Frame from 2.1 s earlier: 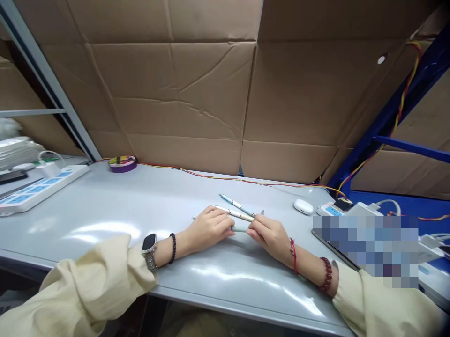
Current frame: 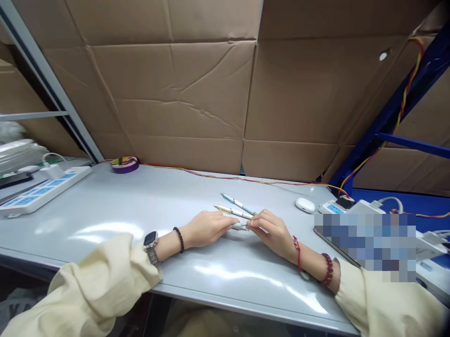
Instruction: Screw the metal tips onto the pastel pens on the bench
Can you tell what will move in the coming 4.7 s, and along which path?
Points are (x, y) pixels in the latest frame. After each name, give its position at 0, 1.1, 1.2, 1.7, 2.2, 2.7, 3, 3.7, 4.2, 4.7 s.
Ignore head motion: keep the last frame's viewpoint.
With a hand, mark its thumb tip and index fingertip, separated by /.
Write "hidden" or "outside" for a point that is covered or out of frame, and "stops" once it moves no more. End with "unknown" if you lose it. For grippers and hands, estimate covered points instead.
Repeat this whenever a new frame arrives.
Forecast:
pastel green pen: (234, 226) (231, 216) (230, 217) (229, 215) (234, 219) (229, 217) (228, 217) (219, 216) stops
pastel pink pen: (226, 228) (226, 228) (226, 228) (226, 228) (225, 229) (228, 223) (227, 221) (220, 220) (214, 220) (214, 220)
cream pen: (236, 212) (236, 212) (236, 212) (238, 215) (251, 196) (253, 193) (253, 195) (233, 231) stops
metal pen tip: (248, 226) hidden hidden hidden hidden (273, 215) stops
metal pen tip: hidden (258, 220) (258, 220) (256, 220) hidden hidden hidden hidden (249, 235) (248, 233)
left hand: (230, 227)/(238, 224) (224, 217)/(230, 214) (224, 217)/(231, 215) (226, 212)/(231, 213) (232, 242)/(239, 220) (231, 224)/(230, 218) (231, 224)/(230, 217) (241, 240)/(237, 229) (238, 235)/(233, 238) (237, 231)/(236, 232)
right hand: (251, 226)/(247, 229) (267, 211)/(277, 221) (267, 211)/(278, 222) (256, 221)/(257, 222) (271, 202)/(271, 202) (277, 199)/(277, 199) (276, 199)/(277, 199) (247, 233)/(250, 240) (242, 240)/(248, 237) (246, 229)/(249, 239)

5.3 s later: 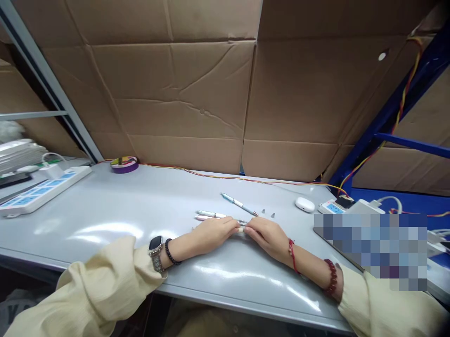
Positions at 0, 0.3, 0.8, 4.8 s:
cream pen: (232, 229) (230, 228) (230, 227) (223, 230)
metal pen tip: (247, 229) (246, 228) (246, 245) (246, 245)
right hand: (245, 229)/(248, 238) (245, 230)/(243, 230) (253, 227)/(250, 233) (213, 286)/(217, 297)

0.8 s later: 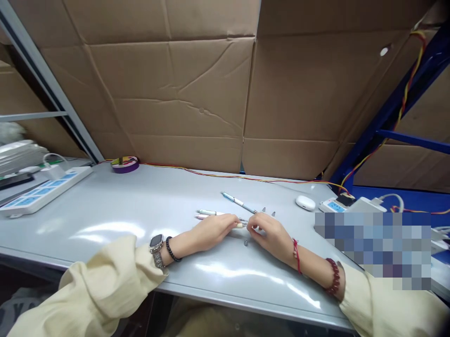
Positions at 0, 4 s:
right hand: (253, 226)/(250, 231) (212, 285)/(217, 295)

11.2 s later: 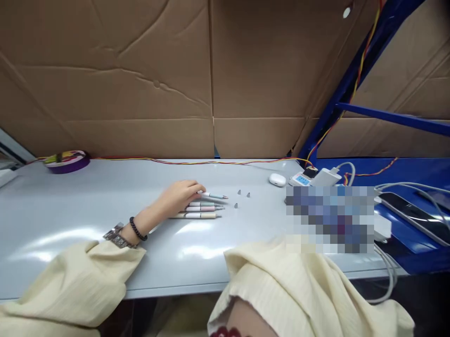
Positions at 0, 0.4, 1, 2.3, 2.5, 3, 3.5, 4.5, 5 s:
metal pen tip: (226, 198) (227, 196) (231, 196) hidden hidden (224, 185) (221, 186) (221, 191) (227, 187)
left hand: (203, 194)/(204, 194) (202, 194)/(205, 194) (203, 196)/(207, 195) (208, 195)/(206, 197) (206, 194)/(207, 199) (206, 194)/(201, 200) (202, 195)/(210, 189) (205, 198)/(214, 191) (202, 196)/(214, 189)

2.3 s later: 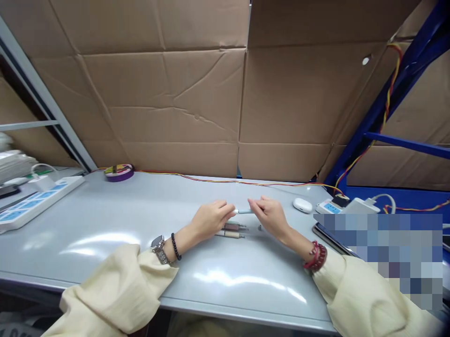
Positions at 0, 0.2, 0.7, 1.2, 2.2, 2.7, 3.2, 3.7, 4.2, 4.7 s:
pastel blue pen: (236, 212) (235, 212) (233, 207) (235, 207) (235, 210) (233, 209) (234, 210) (233, 213) (233, 206) (230, 202)
left hand: (234, 212)/(231, 215) (233, 211)/(232, 216) (234, 211)/(227, 216) (229, 211)/(236, 207) (231, 215)/(239, 209) (228, 213)/(240, 208) (230, 215)/(241, 209) (231, 216)/(242, 210) (227, 209)/(239, 204) (226, 208)/(237, 202)
right hand: (250, 201)/(261, 217) (250, 205)/(258, 217) (250, 207)/(250, 214) (249, 204)/(249, 211) (250, 213)/(247, 211) (256, 203)/(256, 214) (254, 206)/(258, 219) (250, 209)/(249, 219) (256, 201)/(253, 208) (254, 218)/(264, 223)

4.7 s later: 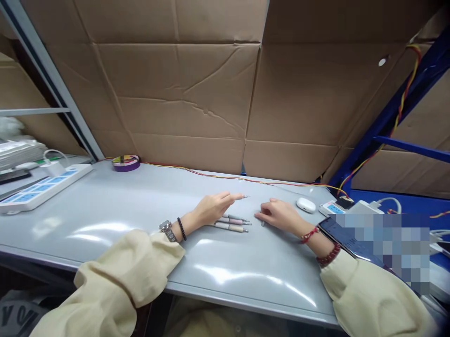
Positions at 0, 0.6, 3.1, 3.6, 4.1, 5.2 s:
pastel blue pen: (235, 198) (237, 205) (225, 210) stops
cream pen: (226, 226) (226, 226) (226, 226) (226, 226) (226, 226) (237, 224)
metal pen tip: (254, 202) (251, 203) (260, 214) stops
left hand: (231, 203)/(241, 197) (234, 208)/(244, 202) (274, 238)/(283, 226) unknown
right hand: (258, 214)/(267, 219) (254, 205)/(251, 205) unknown

